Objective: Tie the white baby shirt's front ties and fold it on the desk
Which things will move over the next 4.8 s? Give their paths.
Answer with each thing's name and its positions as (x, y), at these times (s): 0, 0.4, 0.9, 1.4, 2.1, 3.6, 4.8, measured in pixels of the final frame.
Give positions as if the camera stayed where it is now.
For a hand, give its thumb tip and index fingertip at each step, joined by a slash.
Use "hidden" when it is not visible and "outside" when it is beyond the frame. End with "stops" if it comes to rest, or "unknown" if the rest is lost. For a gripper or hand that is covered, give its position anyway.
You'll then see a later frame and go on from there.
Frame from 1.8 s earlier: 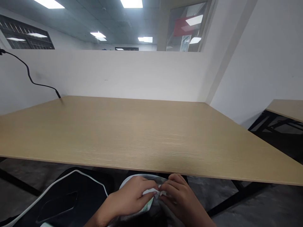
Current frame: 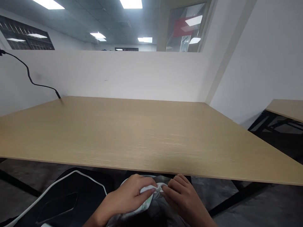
white patterned baby shirt: (153, 193) (154, 205) (156, 200) (155, 199) (168, 177) (161, 149) (162, 149)
left hand: (156, 191)/(158, 191) (152, 214)/(160, 203) unknown
right hand: (164, 190)/(161, 191) outside/(181, 225) (185, 203)/(176, 195) (168, 193)/(167, 191) (229, 155)/(230, 159) (165, 135)/(162, 134) (169, 130)/(169, 127)

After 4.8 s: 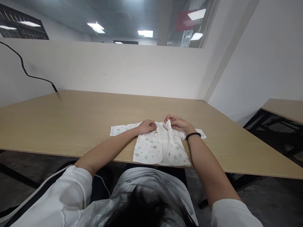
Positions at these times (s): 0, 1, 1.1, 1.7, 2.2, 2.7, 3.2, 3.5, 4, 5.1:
left hand: (157, 130)/(156, 129) (158, 129)/(156, 130) (159, 127)/(155, 130) (155, 129)/(154, 131) (155, 130)/(156, 130) (155, 130)/(155, 130) (153, 128)/(153, 129) (154, 130)/(153, 130) (158, 137)/(156, 136) (158, 138)/(155, 137)
right hand: (168, 125)/(167, 122) (159, 129)/(158, 129) (159, 128)/(158, 129) (159, 129)/(158, 130) (158, 130)/(158, 130) (157, 131)/(158, 130) (154, 136)/(163, 135) (158, 136)/(162, 135) (162, 136)/(162, 134) (161, 135)/(160, 136)

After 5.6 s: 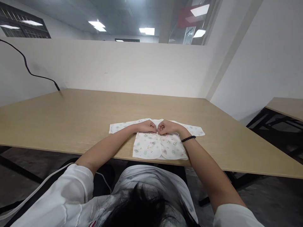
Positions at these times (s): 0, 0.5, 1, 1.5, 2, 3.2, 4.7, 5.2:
left hand: (157, 134)/(153, 134) (156, 135)/(155, 132) (155, 133)/(156, 133) (157, 144)/(155, 142) (159, 145)/(156, 143) (158, 143)/(160, 138) (145, 123)/(144, 119) (136, 125)/(136, 122)
right hand: (162, 135)/(160, 135) (159, 135)/(162, 134) (154, 142)/(165, 138) (162, 144)/(162, 144) (161, 143)/(161, 145) (162, 142)/(160, 141) (171, 125)/(172, 124) (176, 125)/(173, 126)

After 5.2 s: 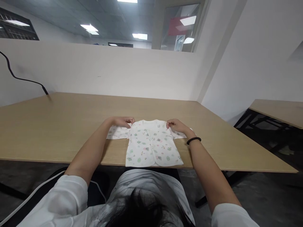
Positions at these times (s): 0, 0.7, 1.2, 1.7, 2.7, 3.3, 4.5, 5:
white patterned baby shirt: (152, 142) (145, 114) (148, 138) (148, 140) (147, 139) (149, 139) (149, 140) (150, 142)
left hand: (131, 129)/(131, 126) (103, 115)/(110, 119) (113, 146)/(113, 137) (101, 141)/(96, 141) (120, 132)/(123, 130) (138, 152)/(135, 135) (136, 163)/(141, 146) (134, 171)/(141, 151)
right hand: (171, 127)/(168, 128) (180, 124)/(171, 114) (181, 141)/(179, 135) (197, 143)/(201, 145) (160, 148)/(158, 142) (163, 147)/(162, 145) (169, 153)/(166, 145) (172, 167)/(168, 152)

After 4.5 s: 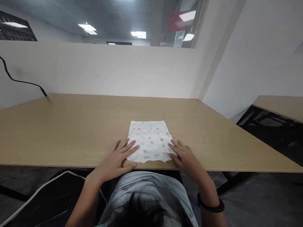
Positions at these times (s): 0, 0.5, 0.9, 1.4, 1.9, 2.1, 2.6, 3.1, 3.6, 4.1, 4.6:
white patterned baby shirt: (149, 141) (150, 144) (152, 158) (149, 138) (148, 140) stops
left hand: (136, 165)/(140, 147) (133, 174)/(140, 153) (131, 164)/(137, 167) (131, 131)/(128, 128) (131, 139)/(132, 136) (131, 139)/(130, 133) (151, 161)/(147, 139) (177, 184)/(176, 154) (178, 187)/(180, 159) (141, 159)/(134, 140) (132, 154)/(127, 135)
right hand: (170, 154)/(167, 145) (174, 169)/(168, 153) (181, 162)/(177, 162) (165, 130)/(166, 132) (168, 138)/(167, 128) (168, 138)/(168, 132) (157, 145)/(158, 135) (165, 133)/(165, 134) (166, 131)/(166, 128) (156, 148)/(157, 136) (170, 147)/(169, 138)

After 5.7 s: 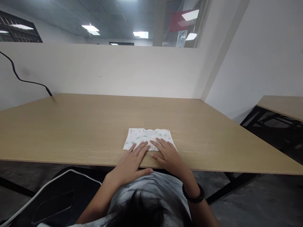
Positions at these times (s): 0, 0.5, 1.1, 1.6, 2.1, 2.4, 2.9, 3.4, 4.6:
white patterned baby shirt: (150, 139) (149, 139) (152, 145) (155, 146) (154, 145) (154, 146) (152, 146) (151, 142) (156, 187)
left hand: (153, 172)/(152, 148) (149, 171)/(154, 152) (139, 168)/(139, 147) (143, 154)/(140, 137) (139, 146)/(134, 133) (138, 146)/(134, 135) (136, 152)/(139, 141) (155, 164)/(152, 142) (141, 200)/(157, 196)
right hand: (152, 155)/(150, 142) (152, 151)/(152, 139) (171, 157)/(168, 146) (174, 143)/(172, 137) (171, 140)/(170, 137) (171, 135)/(170, 137) (167, 136)/(165, 133) (152, 146)/(152, 137) (156, 222)/(156, 189)

